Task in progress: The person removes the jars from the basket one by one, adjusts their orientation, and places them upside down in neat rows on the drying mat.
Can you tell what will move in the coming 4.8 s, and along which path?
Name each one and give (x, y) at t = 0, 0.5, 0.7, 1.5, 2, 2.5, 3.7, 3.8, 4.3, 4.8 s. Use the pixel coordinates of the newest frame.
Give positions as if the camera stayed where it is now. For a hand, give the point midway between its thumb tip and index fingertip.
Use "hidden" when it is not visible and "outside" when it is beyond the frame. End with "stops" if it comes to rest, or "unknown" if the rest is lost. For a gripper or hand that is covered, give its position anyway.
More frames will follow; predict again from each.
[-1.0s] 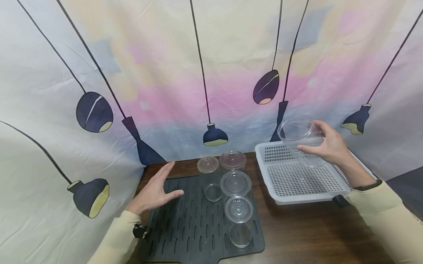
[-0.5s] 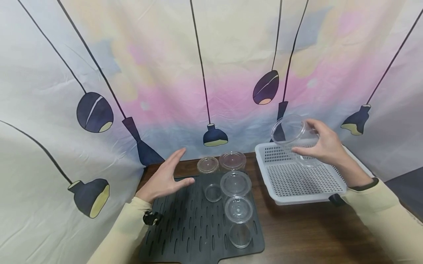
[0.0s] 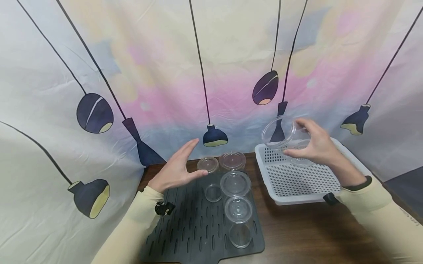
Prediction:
large clear plastic jar: (288, 142) (279, 143) (276, 144) (265, 148) (258, 149) (252, 150) (254, 148) stops
left hand: (198, 155) (212, 150) (217, 150) (229, 148) (236, 148) (239, 148) (231, 145) stops
right hand: (285, 138) (275, 141) (271, 143) (259, 148) (254, 150) (248, 152) (280, 128) (282, 128) (278, 135) (272, 136)

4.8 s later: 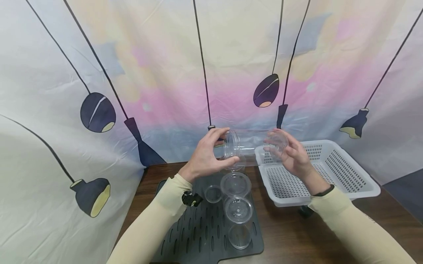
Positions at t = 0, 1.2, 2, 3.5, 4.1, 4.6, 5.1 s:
large clear plastic jar: (255, 147) (248, 148) (227, 171) (215, 184) (209, 192) (205, 200) (205, 207)
left hand: (230, 144) (197, 143) (174, 169) (171, 211) (171, 214) unknown
right hand: (273, 137) (267, 134) (242, 149) (218, 170) (207, 178) (199, 188) (194, 196)

